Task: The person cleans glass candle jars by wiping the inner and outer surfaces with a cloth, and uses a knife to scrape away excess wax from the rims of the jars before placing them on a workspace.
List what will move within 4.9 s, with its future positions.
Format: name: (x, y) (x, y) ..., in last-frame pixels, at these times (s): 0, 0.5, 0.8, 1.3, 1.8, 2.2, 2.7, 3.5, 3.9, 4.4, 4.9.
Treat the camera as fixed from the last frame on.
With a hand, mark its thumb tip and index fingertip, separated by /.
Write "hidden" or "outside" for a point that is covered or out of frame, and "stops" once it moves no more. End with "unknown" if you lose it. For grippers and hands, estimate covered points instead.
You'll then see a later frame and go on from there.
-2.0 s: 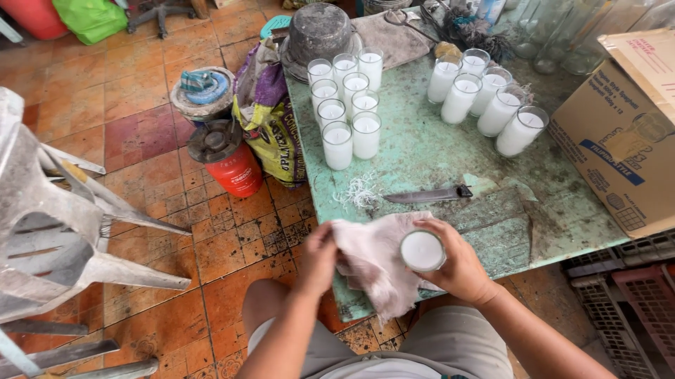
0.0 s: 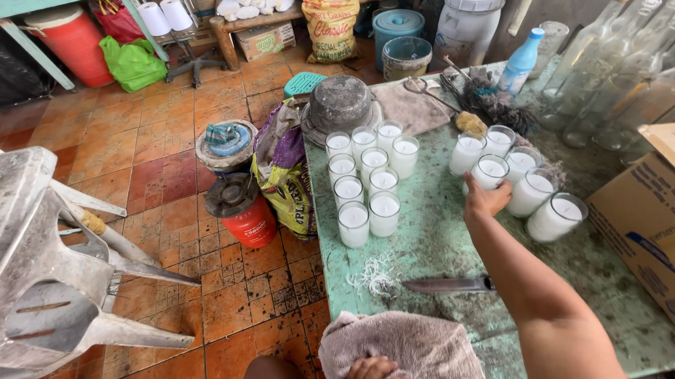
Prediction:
glass jar with white candle: (486, 176) (432, 307) (424, 298) (434, 299) (416, 295) (409, 288) (404, 290) (393, 295) (388, 296) stops
steel knife: (450, 284) (450, 284) (465, 244) (369, 252) (317, 319) (312, 329) (317, 328) (332, 325) (327, 327) (331, 331) (334, 332)
pale pink cloth: (399, 345) (386, 325) stops
left hand: (406, 376)/(399, 366) (427, 247)/(434, 244) (439, 247)/(433, 240) (354, 251)/(356, 256) (315, 300)/(332, 303) (317, 296)/(320, 290) (314, 288)/(335, 278) (361, 289)/(365, 274) (362, 290)/(370, 278) (372, 294)/(379, 283) (373, 297)/(383, 290)
right hand: (467, 171)/(502, 180) (406, 325)/(434, 288) (392, 316)/(420, 277) (407, 317)/(426, 278) (388, 309)/(414, 266) (389, 305)/(407, 260) (383, 307)/(399, 258) (374, 302)/(397, 262) (371, 304)/(394, 266) (374, 310)/(391, 270) (378, 319)/(386, 273)

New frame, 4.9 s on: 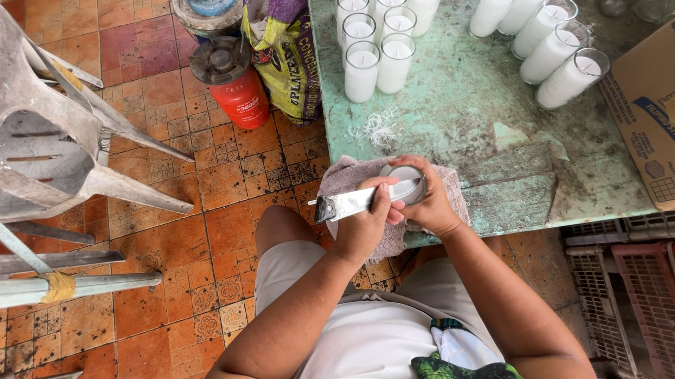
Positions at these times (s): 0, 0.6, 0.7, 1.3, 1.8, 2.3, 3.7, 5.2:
glass jar with white candle: (406, 186) (403, 175) (402, 174) (404, 179) (402, 182) stops
steel knife: (366, 198) (360, 179) (357, 179) (364, 193) (367, 182) (356, 192) (357, 194) (365, 201)
left hand: (384, 187)/(394, 181) (377, 167)/(389, 162) (372, 165)/(385, 159) (384, 181)/(391, 172) (386, 176)/(396, 174) (371, 170)/(380, 159) (376, 175)/(383, 163) (384, 189)/(391, 180)
right hand: (386, 210)/(399, 164) (404, 200)/(394, 145) (404, 197)/(398, 147) (381, 207)/(397, 158) (390, 209)/(387, 165) (376, 200)/(400, 153) (376, 201)/(396, 152) (377, 205)/(396, 160)

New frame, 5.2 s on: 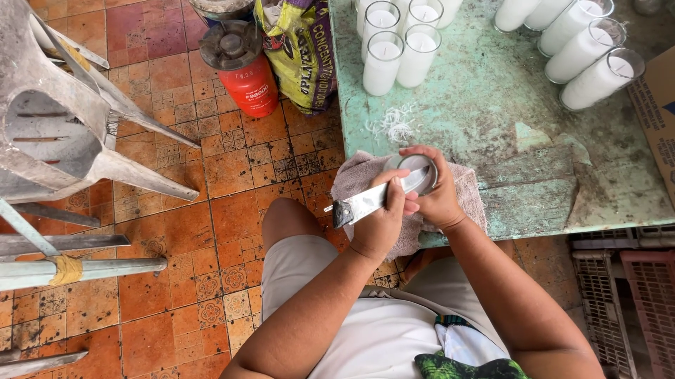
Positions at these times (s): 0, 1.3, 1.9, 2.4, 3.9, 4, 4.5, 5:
glass jar with white candle: (417, 175) (394, 141) (398, 162) (409, 167) (423, 175) stops
steel knife: (380, 195) (281, 176) (282, 185) (345, 172) (354, 114) (345, 121) (313, 168) (332, 180)
left hand: (400, 183)/(408, 174) (292, 160)/(306, 144) (303, 172)/(312, 150) (382, 171)/(385, 151) (394, 115)/(395, 101) (389, 119)/(391, 104) (341, 157)/(347, 144) (361, 169)/(366, 152)
right hand: (391, 199)/(412, 153) (413, 102)/(381, 120) (378, 185)/(393, 135) (385, 192)/(407, 142) (410, 108)/(411, 103) (412, 115)/(404, 92) (432, 199)/(430, 135) (397, 199)/(413, 146)

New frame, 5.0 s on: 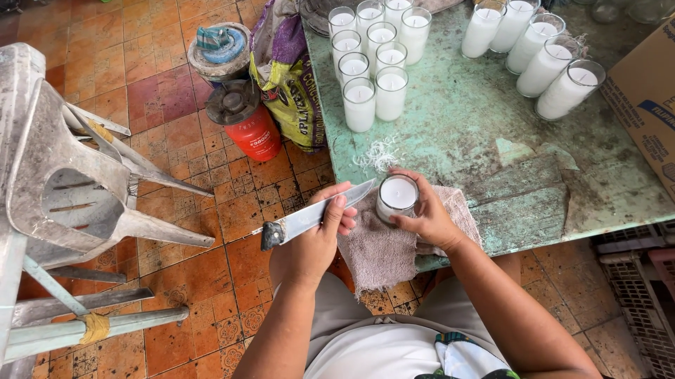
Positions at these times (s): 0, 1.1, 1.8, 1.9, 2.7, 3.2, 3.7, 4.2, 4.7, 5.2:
steel knife: (316, 213) (367, 259) (364, 248) (358, 244) (312, 152) (323, 156) (318, 173) (357, 217) (339, 207) (329, 192)
left hand: (341, 200)/(345, 185) (387, 224)/(390, 207) (393, 224)/(399, 212) (393, 221)/(398, 209) (330, 144)/(341, 134) (338, 146)/(343, 144) (337, 159)/(343, 154) (385, 196)/(389, 187) (374, 178)/(381, 164) (362, 170)/(370, 158)
right hand: (385, 223)/(393, 172) (377, 221)/(410, 191) (384, 233)/(391, 188) (386, 234)/(387, 189) (389, 244)/(379, 180) (393, 221)/(404, 165) (390, 220)/(400, 170) (379, 213)/(412, 176) (402, 171)/(403, 147) (390, 146)/(387, 129)

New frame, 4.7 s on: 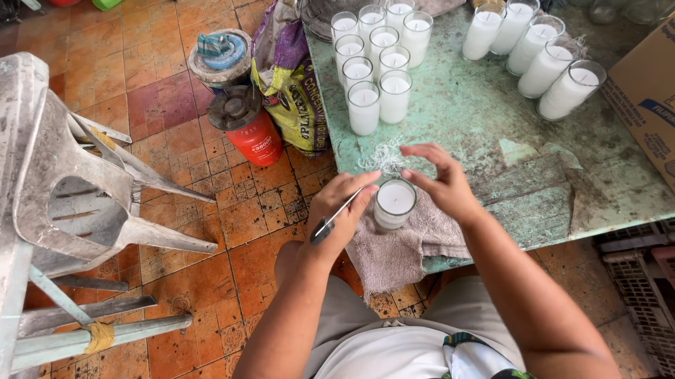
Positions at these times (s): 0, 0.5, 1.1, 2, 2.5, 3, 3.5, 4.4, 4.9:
glass jar with white candle: (394, 203) (394, 203) (397, 203) (400, 207) (399, 214) (395, 212) (388, 171) (394, 198) (394, 198)
steel knife: (339, 214) (329, 199) (364, 231) (361, 234) (356, 222) (345, 183) (292, 171) (295, 206) (293, 210)
left hand: (373, 185)/(380, 171) (361, 177)/(369, 165) (388, 206)/(387, 197) (393, 210)/(398, 202) (393, 210)/(399, 206) (377, 193)/(387, 188) (310, 154)/(315, 145) (309, 192)/(316, 178) (307, 194)/(314, 181)
right hand: (401, 176)/(401, 153) (389, 151)/(385, 135) (378, 219)/(409, 182) (382, 235)/(395, 186) (413, 236)/(383, 195) (412, 235)/(385, 192) (402, 153)/(377, 171) (379, 217)/(400, 174) (380, 213)/(385, 196)

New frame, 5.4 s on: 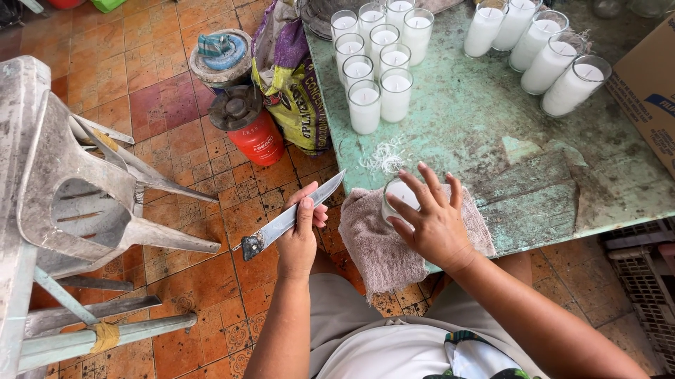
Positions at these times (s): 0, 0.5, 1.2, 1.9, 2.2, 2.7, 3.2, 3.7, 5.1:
glass jar with white candle: (402, 202) (402, 202) (402, 202) (403, 203) (406, 206) (405, 209) (402, 205) (401, 205) (497, 279)
steel knife: (292, 217) (289, 217) (286, 222) (286, 221) (298, 226) (344, 226) (312, 217) (337, 266) (493, 171)
left hand: (306, 201)/(313, 186) (299, 200)/(305, 185) (297, 205)/(304, 191) (295, 206)/(303, 193) (310, 213)/(318, 200) (379, 209)/(383, 195) (319, 203)/(335, 187) (369, 241)/(375, 220) (379, 141)/(384, 139)
right hand: (388, 218)/(388, 200) (392, 145)/(394, 144) (389, 225)/(399, 190) (388, 225)/(432, 159) (392, 245)/(429, 160) (392, 236)/(427, 166) (386, 237)/(403, 187) (384, 225)/(403, 192) (511, 288)/(469, 247)

